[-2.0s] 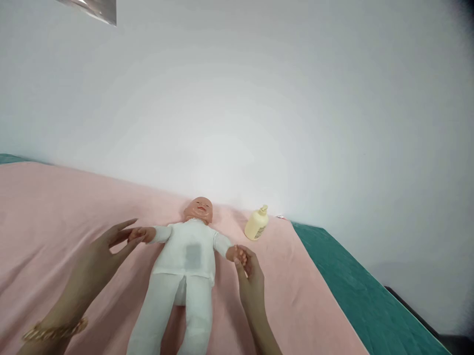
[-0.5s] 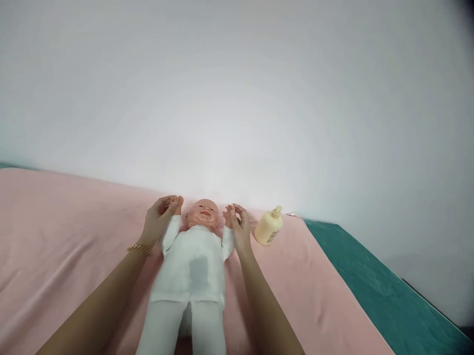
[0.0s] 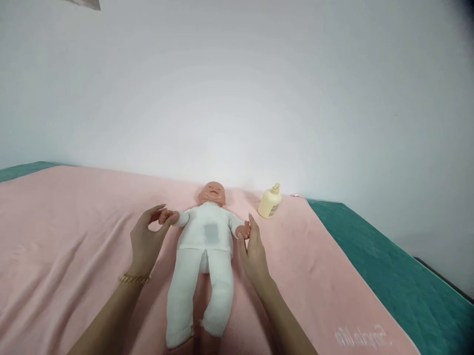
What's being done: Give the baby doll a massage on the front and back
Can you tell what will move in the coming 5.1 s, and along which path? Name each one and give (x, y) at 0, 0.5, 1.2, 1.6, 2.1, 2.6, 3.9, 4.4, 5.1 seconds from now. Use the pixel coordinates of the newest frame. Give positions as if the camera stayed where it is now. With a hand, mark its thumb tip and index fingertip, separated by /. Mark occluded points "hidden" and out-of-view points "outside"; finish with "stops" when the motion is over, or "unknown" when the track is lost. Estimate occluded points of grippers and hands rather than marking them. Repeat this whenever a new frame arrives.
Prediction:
left hand: (173, 215)/(165, 207) (165, 257)/(164, 246) (168, 199)/(163, 193) (182, 185)/(183, 190) (187, 188)/(186, 197) (183, 196)/(174, 191) (147, 212)/(148, 216) (150, 208)/(149, 209) (152, 209)/(152, 211)
right hand: (241, 233)/(250, 214) (238, 264)/(244, 243) (254, 205)/(251, 200) (242, 189)/(236, 193) (235, 194)/(234, 193) (245, 204)/(248, 199) (266, 217)/(265, 220) (267, 218)/(265, 215) (265, 221)/(265, 220)

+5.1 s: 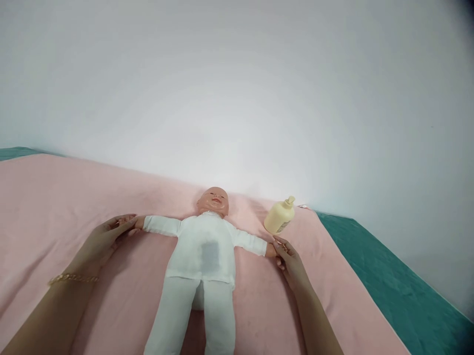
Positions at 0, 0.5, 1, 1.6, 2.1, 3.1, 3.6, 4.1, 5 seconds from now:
left hand: (139, 219)/(139, 218) (126, 217)/(133, 217) (138, 218)/(137, 217) (129, 218)/(134, 216) (138, 219)/(137, 215) (131, 218)/(135, 213) (132, 222)/(134, 215) (127, 219)/(134, 214) (136, 218)/(135, 217)

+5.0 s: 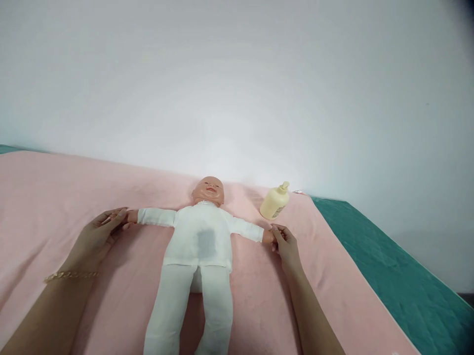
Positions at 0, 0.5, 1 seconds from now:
left hand: (130, 211)/(129, 210) (120, 214)/(126, 205) (128, 216)/(131, 208)

